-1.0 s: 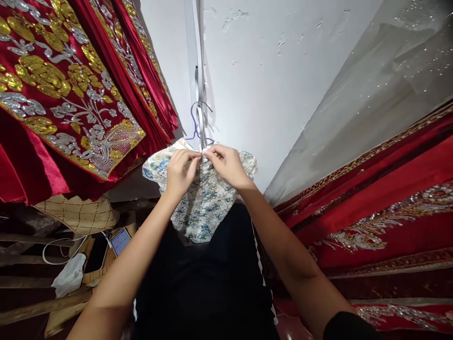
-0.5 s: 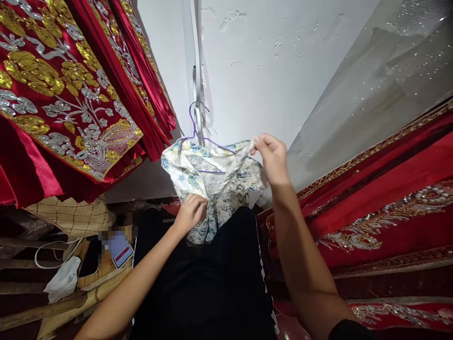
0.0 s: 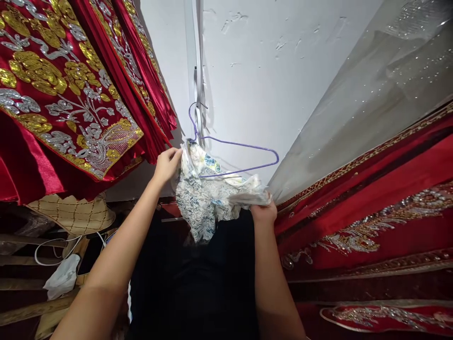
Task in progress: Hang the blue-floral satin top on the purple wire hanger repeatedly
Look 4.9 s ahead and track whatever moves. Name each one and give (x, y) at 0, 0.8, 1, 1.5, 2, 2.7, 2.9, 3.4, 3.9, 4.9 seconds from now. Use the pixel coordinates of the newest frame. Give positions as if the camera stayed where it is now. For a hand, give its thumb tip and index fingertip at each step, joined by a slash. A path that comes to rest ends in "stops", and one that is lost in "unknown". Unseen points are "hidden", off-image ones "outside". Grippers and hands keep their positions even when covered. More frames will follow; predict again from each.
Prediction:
blue-floral satin top: (209, 195) (201, 217) (203, 220) (202, 204) (198, 200) (208, 190) (209, 193) (208, 188) (205, 191) (153, 267)
purple wire hanger: (205, 151) (205, 151) (205, 151) (205, 151) (205, 151) (199, 148) (198, 148) (194, 148) (194, 149) (171, 210)
left hand: (183, 153)/(181, 155) (198, 199)/(203, 203) (201, 203)/(204, 199) (189, 222)/(191, 220) (159, 196)/(155, 195) (164, 161)/(169, 157) (167, 161)/(170, 157) (158, 156)/(159, 151) (157, 160)/(161, 154) (213, 178)/(216, 198)
right hand: (266, 192)/(268, 193) (215, 193)/(200, 204) (202, 217)/(196, 208) (220, 163)/(213, 157) (230, 175)/(230, 177) (251, 170)/(253, 156) (251, 167)/(250, 154) unknown

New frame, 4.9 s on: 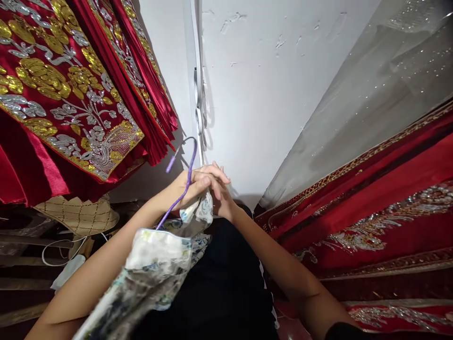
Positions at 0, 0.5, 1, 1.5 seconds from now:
blue-floral satin top: (157, 266) (202, 183) (200, 192) (194, 189)
purple wire hanger: (173, 210) (217, 143) (202, 152) (202, 152)
right hand: (196, 200)/(196, 174) (240, 171)/(248, 145) (244, 184)/(244, 175) (199, 207)/(204, 220)

